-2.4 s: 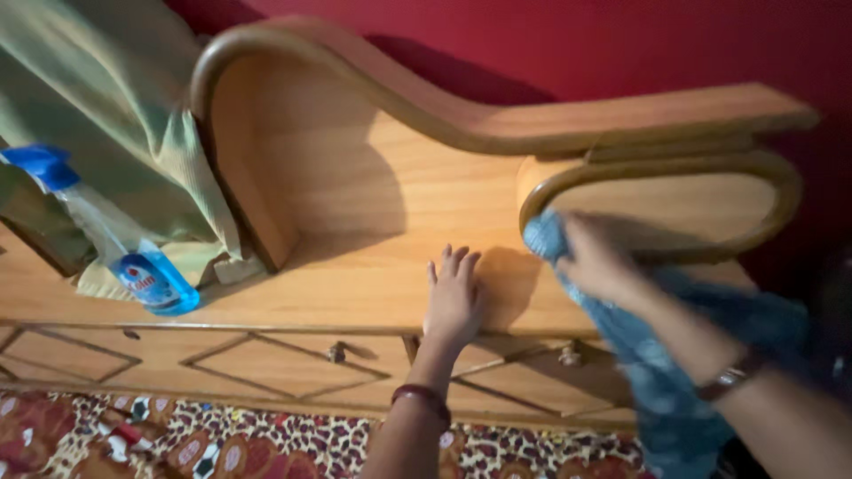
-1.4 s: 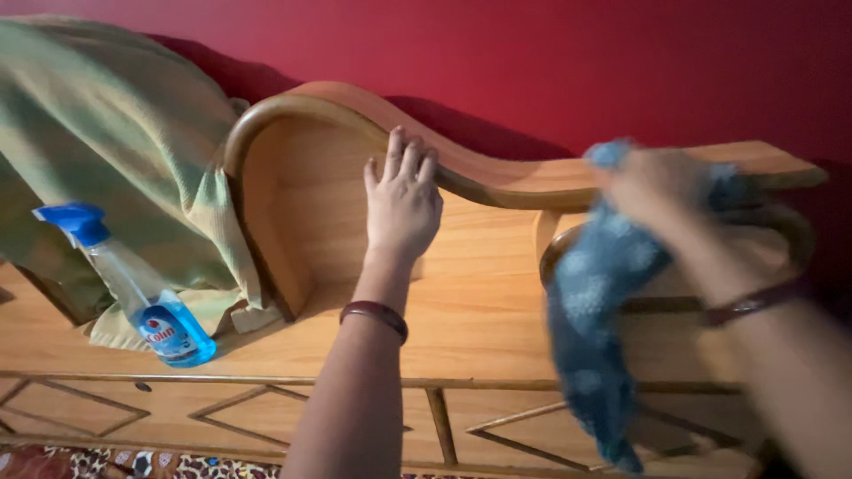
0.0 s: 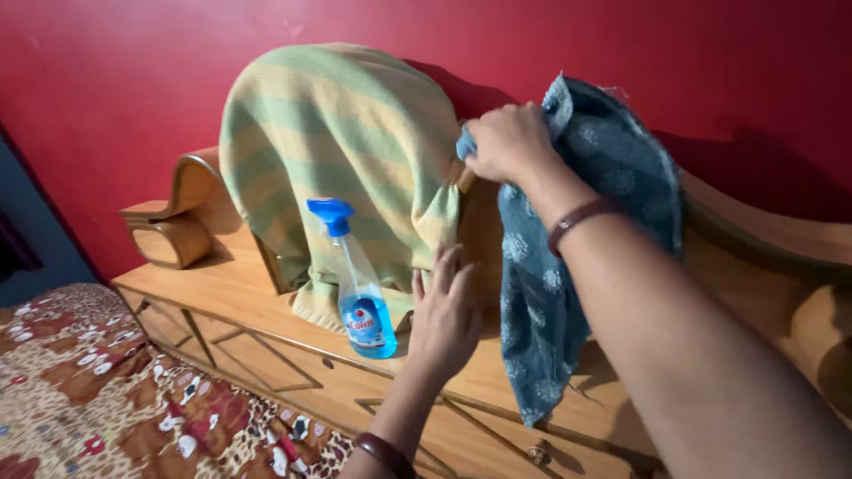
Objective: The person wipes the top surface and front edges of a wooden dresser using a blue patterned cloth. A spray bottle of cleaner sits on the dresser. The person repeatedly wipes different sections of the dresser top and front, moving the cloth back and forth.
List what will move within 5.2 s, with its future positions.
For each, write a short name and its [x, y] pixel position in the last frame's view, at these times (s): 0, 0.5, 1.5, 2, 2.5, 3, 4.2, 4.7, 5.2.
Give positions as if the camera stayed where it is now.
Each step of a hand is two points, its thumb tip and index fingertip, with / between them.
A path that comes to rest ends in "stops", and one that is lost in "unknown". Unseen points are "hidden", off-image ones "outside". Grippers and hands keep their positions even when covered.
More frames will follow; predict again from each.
blue patterned cloth: [552, 266] [613, 334] [592, 244] [551, 338] [734, 442] [598, 444] outside outside outside
left hand: [472, 306]/[474, 264] [461, 354]/[466, 307] [480, 377]/[470, 348] [476, 375]/[469, 352] [475, 373]/[467, 350] [473, 378]/[466, 355] [491, 395]/[489, 377] [434, 469]/[442, 454] outside
right hand: [472, 157]/[479, 141] [684, 222]/[699, 206] [523, 167]/[518, 121] [501, 253]/[466, 238] [633, 244]/[645, 203] [557, 337]/[567, 314] [562, 465]/[543, 416] outside outside

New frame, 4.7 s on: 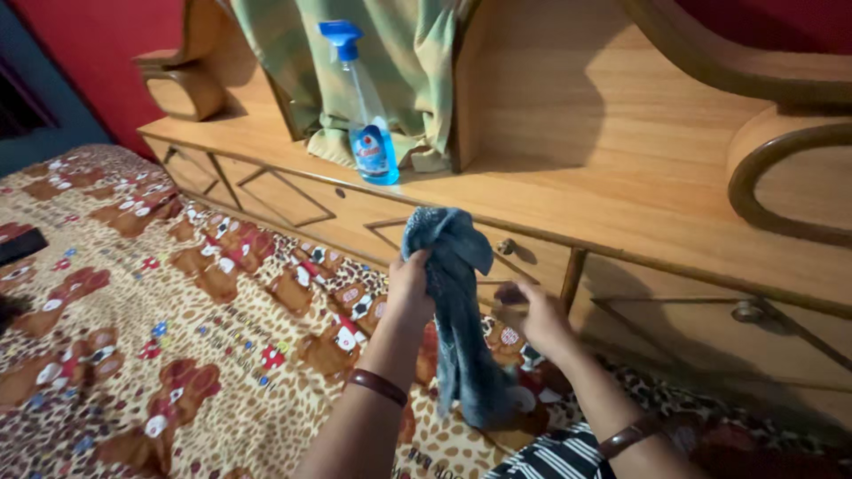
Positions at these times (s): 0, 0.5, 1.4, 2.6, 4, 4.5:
blue patterned cloth: [454, 299] [443, 329] [587, 415] [627, 273] outside [844, 326]
left hand: [428, 249]/[434, 241] [386, 266]/[403, 245] [480, 282]/[484, 267] [545, 230]/[542, 207] [591, 217]/[578, 195] [620, 234]/[613, 215]
right hand: [489, 314]/[493, 291] [487, 368]/[481, 358] [625, 414]/[618, 386] [542, 232]/[561, 220] outside [675, 241]/[698, 236]

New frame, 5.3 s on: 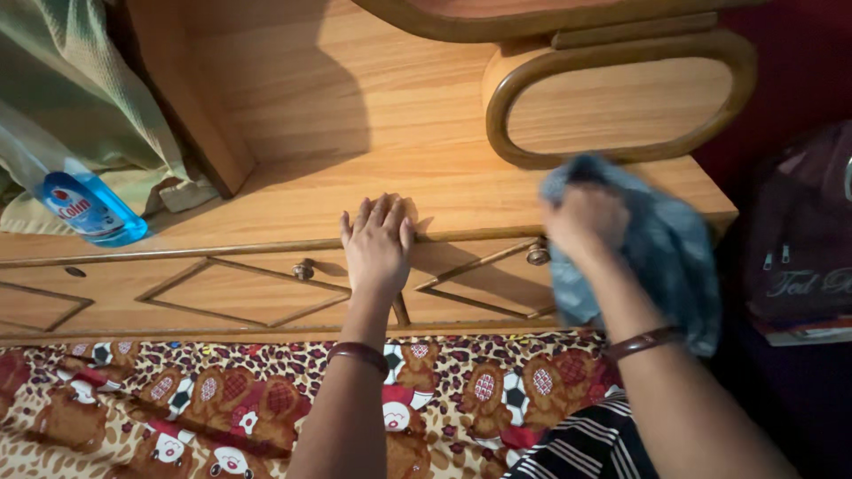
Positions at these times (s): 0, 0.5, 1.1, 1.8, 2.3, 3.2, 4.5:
blue patterned cloth: [648, 253] [694, 259] [457, 337] [483, 351] [440, 341] [463, 341] [478, 356]
left hand: [405, 220]/[397, 200] [409, 219]/[399, 198] [357, 371]/[346, 332] [357, 370]/[341, 337] [360, 375]/[351, 341] stops
right hand: [553, 196]/[575, 203] [630, 192]/[655, 192] [460, 286]/[465, 259] [496, 299]/[493, 280] [439, 295]/[456, 293] [470, 299]/[473, 292] [492, 300]/[495, 284]

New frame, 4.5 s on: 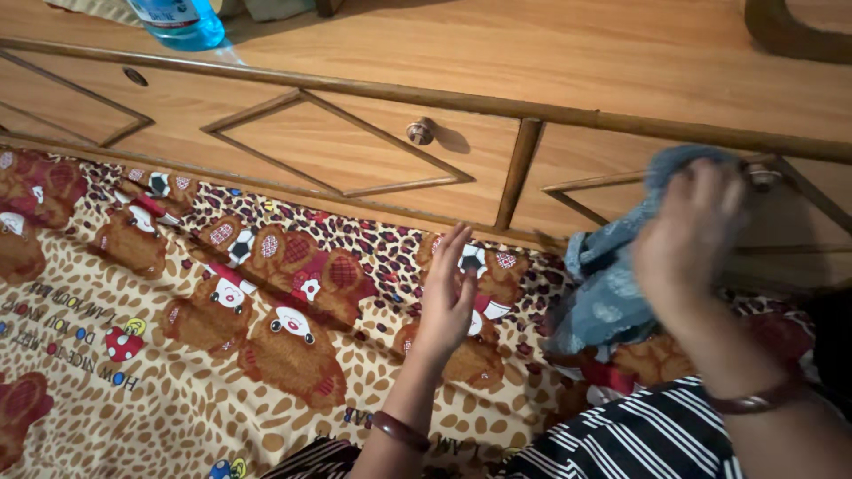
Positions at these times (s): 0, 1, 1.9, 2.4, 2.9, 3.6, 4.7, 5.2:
blue patterned cloth: [619, 273] [584, 292] [588, 324] [584, 319] [657, 270] [671, 275] [749, 266] outside
left hand: [472, 270]/[468, 230] [478, 279]/[480, 241] [484, 277]/[481, 235] [482, 293]/[484, 251] [616, 207]/[656, 155] [616, 150]/[666, 74] [617, 147]/[663, 75] [622, 146]/[663, 71]
right hand: [660, 208]/[670, 188] [526, 256]/[514, 240] [603, 272]/[604, 260] [604, 255]/[598, 253] [760, 188]/[765, 177] [762, 199]/[837, 221] outside outside

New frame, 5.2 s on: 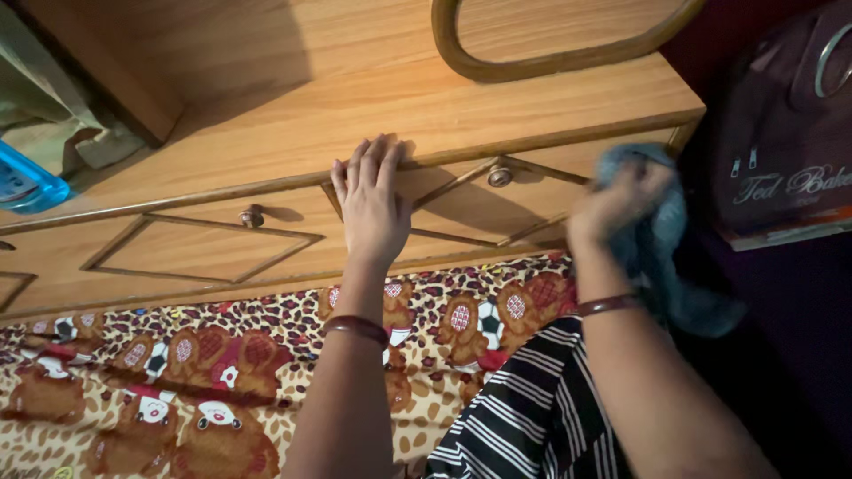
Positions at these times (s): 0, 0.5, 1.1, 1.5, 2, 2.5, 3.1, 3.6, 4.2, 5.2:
blue patterned cloth: [655, 239] [617, 222] [595, 233] [581, 248] [576, 256] [561, 256] [565, 257] [535, 276] [406, 298] [366, 288]
left hand: [399, 198]/[396, 144] [399, 198]/[397, 144] [399, 199]/[399, 143] [399, 196]/[401, 143] [398, 198]/[394, 147] [395, 201]/[395, 147] [458, 298]/[448, 250] [441, 345]/[434, 308] [288, 354]/[268, 317] [268, 342]/[245, 307]
right hand: [636, 157]/[641, 155] [534, 190]/[548, 170] [518, 203]/[540, 170] [657, 166]/[681, 162] [628, 195]/[667, 183] [599, 195]/[633, 177] [626, 184]/[650, 184] [538, 222]/[548, 215] [387, 240]/[390, 223] [348, 258]/[343, 254]

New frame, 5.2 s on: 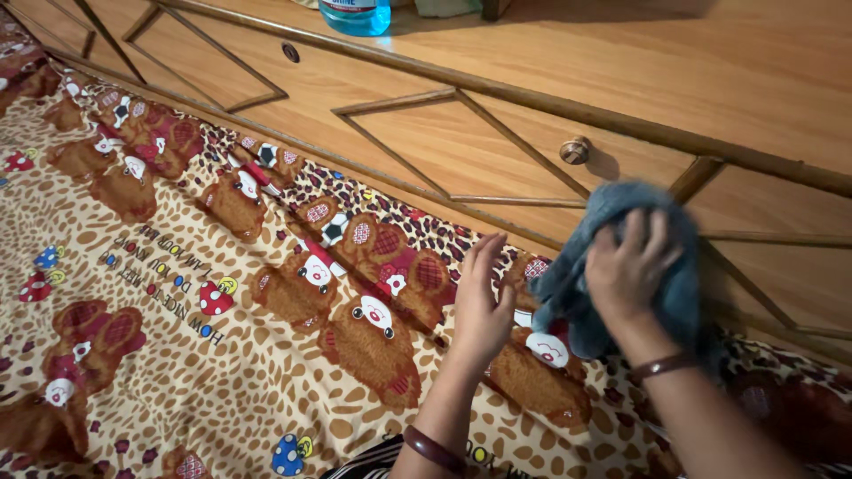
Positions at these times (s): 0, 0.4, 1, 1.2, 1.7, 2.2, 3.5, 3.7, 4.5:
blue patterned cloth: [612, 273] [617, 268] [600, 259] [570, 273] [554, 253] [505, 231] [432, 204] [449, 261] [466, 237]
left hand: [507, 281]/[503, 233] [507, 280]/[500, 225] [500, 276]/[490, 224] [496, 272]/[486, 222] [495, 273]/[486, 225] [455, 262]/[436, 219] [382, 259]/[357, 233] [385, 259]/[360, 232] [416, 257]/[403, 229]
right hand: [605, 229]/[606, 223] [570, 214]/[564, 199] [535, 194]/[538, 183] [582, 229]/[585, 216] [571, 219]/[591, 169] [483, 157]/[484, 148] [376, 191]/[372, 176] [456, 237]/[452, 225] [433, 203]/[439, 190]

